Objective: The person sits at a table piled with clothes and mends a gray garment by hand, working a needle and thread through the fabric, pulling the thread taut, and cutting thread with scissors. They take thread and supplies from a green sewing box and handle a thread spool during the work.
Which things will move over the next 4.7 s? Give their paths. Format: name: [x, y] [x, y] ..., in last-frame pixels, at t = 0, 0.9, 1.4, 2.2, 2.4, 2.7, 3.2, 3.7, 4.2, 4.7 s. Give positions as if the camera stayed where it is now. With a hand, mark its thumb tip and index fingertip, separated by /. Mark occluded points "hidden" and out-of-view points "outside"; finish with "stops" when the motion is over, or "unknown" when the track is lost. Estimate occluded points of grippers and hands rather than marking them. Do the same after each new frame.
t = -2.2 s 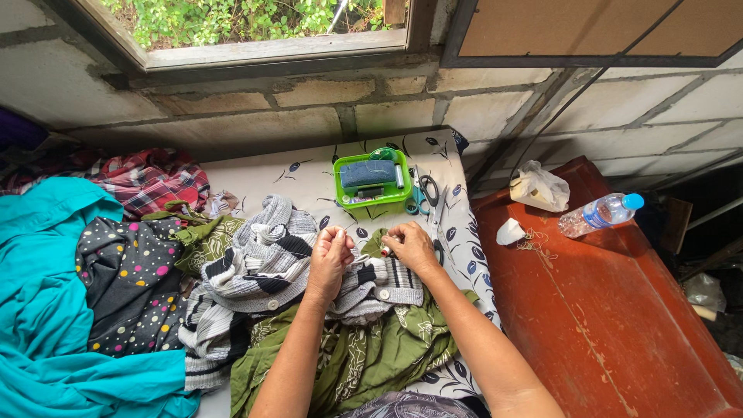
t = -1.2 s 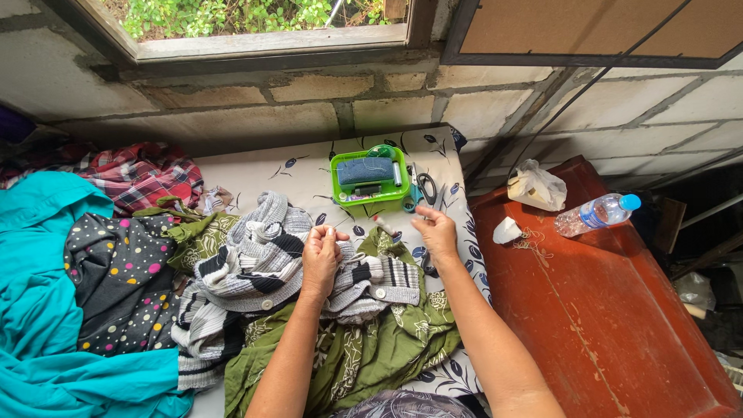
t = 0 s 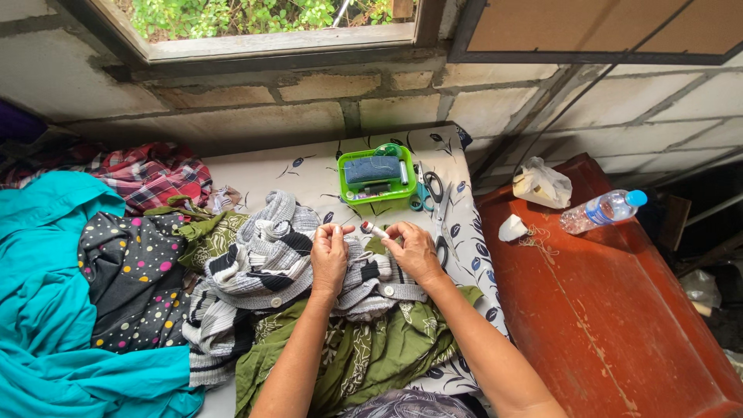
white thread spool with red core: [374, 230] [363, 248] [356, 249] [357, 223] [360, 224] [365, 226] [347, 223] [346, 228] [343, 232] [337, 246]
left hand: [337, 224]/[342, 228] [345, 222]/[346, 227] [337, 223]/[338, 227] [322, 222]/[324, 226] [308, 223]/[311, 229] [305, 224]/[308, 228] [305, 226]/[308, 230] [306, 229]/[309, 233] [313, 216]/[317, 220] [318, 215]/[319, 219]
right hand: [384, 242]/[390, 235] [380, 235]/[383, 225] [367, 230]/[367, 229] [393, 204]/[393, 204] [412, 195]/[414, 195] [420, 196]/[421, 198] [387, 210]/[393, 195] [349, 227]/[345, 215] [349, 244]/[356, 233] [363, 241]/[364, 236]

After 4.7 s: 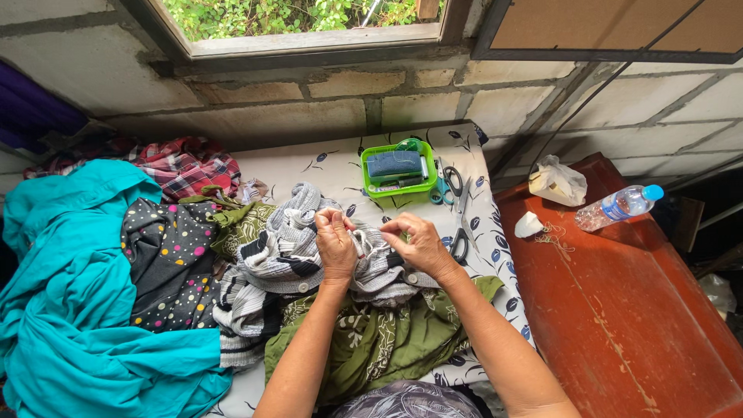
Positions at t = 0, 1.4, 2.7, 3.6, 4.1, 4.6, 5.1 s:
white thread spool with red core: [356, 242] [376, 231] [358, 230] [358, 244] [349, 234] [358, 242] [359, 244]
left hand: [338, 210]/[339, 214] [306, 217]/[308, 222] [295, 244]/[283, 233] [342, 243]/[345, 234] [333, 233]/[337, 224] [342, 237]/[347, 229] [347, 243]/[350, 235]
right hand: [383, 236]/[384, 231] [419, 211]/[420, 209] [362, 242]/[358, 226] [380, 244]/[380, 237] [384, 242]/[388, 240] [392, 236]/[395, 221] [359, 249]/[363, 243]

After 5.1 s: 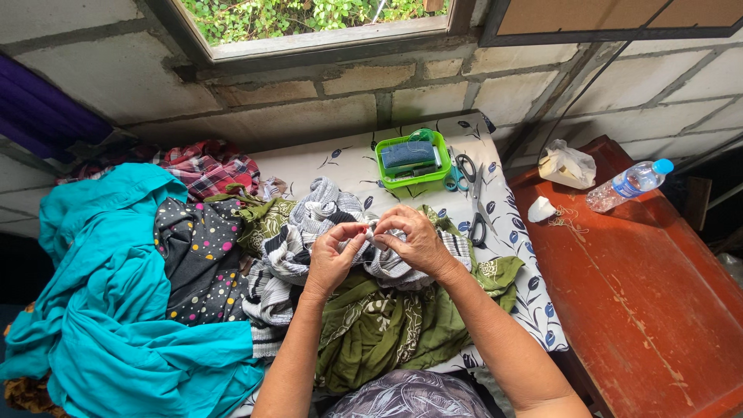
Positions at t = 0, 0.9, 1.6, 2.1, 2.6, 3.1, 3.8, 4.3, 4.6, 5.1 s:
white thread spool with red core: [375, 237] [373, 239] [374, 238] [366, 228] [371, 229] [373, 227] [373, 222] [375, 220] [365, 216] [371, 229]
left hand: [363, 236]/[366, 228] [363, 236]/[365, 229] [361, 233]/[363, 227] [352, 223]/[354, 216] [358, 224]/[359, 217] [360, 222]/[361, 215] [365, 220]/[362, 216] [366, 216]/[362, 212] [352, 212]/[350, 208] [359, 222]/[361, 218]
right hand: [376, 240]/[380, 234] [380, 238]/[382, 234] [376, 238]/[378, 223] [387, 245]/[390, 250] [378, 232]/[381, 218] [385, 230]/[388, 228] [382, 232]/[383, 229] [389, 231]/[389, 227] [400, 226]/[401, 220] [400, 225]/[403, 214]

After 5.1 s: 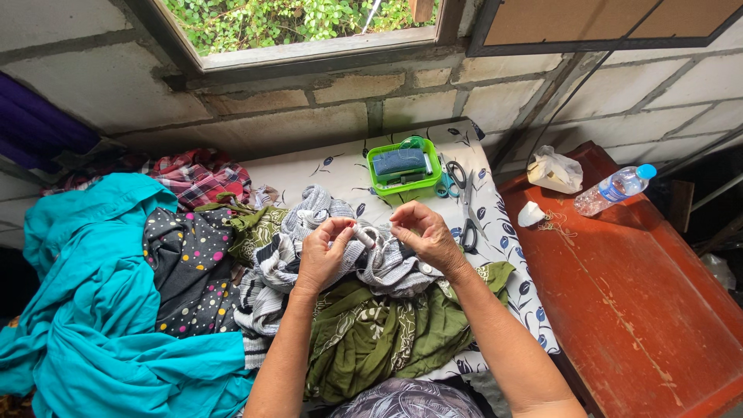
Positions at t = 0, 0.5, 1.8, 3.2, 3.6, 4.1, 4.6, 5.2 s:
white thread spool with red core: [363, 236] [362, 241] [354, 257] [354, 239] [345, 232] [336, 228] [339, 226] [343, 227]
left hand: [351, 229]/[353, 224] [350, 235]/[354, 228] [342, 256]/[348, 246] [343, 240]/[342, 233] [332, 232]/[332, 228] [321, 228]/[321, 226] [324, 227]/[322, 224] [327, 227]/[328, 223]
right hand: [392, 231]/[394, 220] [377, 237]/[377, 230] [371, 239]/[362, 228] [360, 245]/[363, 240] [368, 245]/[370, 242] [396, 226]/[395, 225] [387, 240]/[390, 239] [374, 225]/[375, 211]

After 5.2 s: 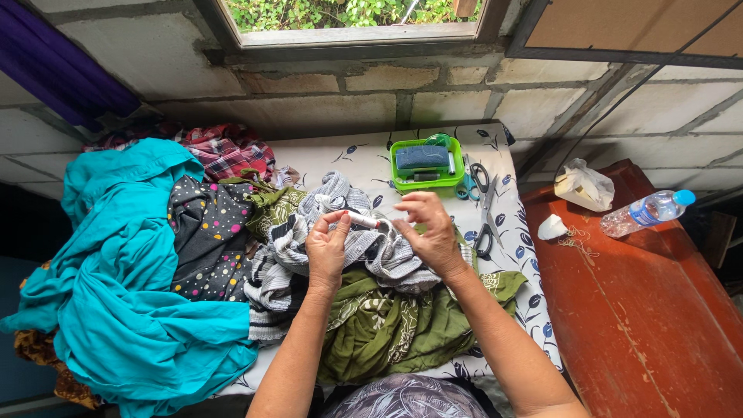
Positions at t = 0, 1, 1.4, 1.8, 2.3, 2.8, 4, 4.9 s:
white thread spool with red core: [362, 219] [356, 214] [361, 222] [348, 221] [341, 221] [352, 223] [355, 221] [378, 207]
left hand: [346, 217]/[348, 213] [338, 213]/[340, 210] [344, 220]/[346, 217] [329, 221]/[334, 217] [321, 221]/[329, 221] [331, 220]/[340, 219] [335, 220]/[343, 219] [360, 229]/[357, 216]
right hand: [393, 221]/[396, 207] [402, 225]/[405, 223] [439, 191]/[443, 189] [470, 185]/[473, 186] [458, 194]/[483, 177] [371, 228]/[365, 219] [381, 223]/[383, 208] [391, 216]/[390, 209]

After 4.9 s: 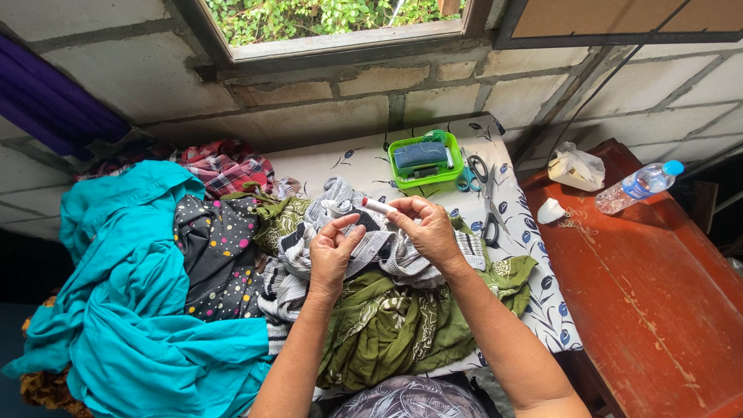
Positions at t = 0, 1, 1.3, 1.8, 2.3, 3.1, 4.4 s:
white thread spool with red core: [377, 207] [381, 210] [380, 214] [392, 203] [389, 203] [366, 223] [332, 226]
left hand: [362, 231]/[357, 218] [360, 224]/[352, 209] [369, 223]/[364, 216] [354, 232]/[353, 231] [340, 239]/[342, 240] [341, 233]/[339, 221] [309, 228]/[319, 229]
right hand: [391, 214]/[390, 208] [392, 218]/[392, 211] [391, 223]/[392, 214] [401, 214]/[402, 207] [399, 213]/[400, 206] [376, 231]/[375, 217] [374, 218]/[375, 218]

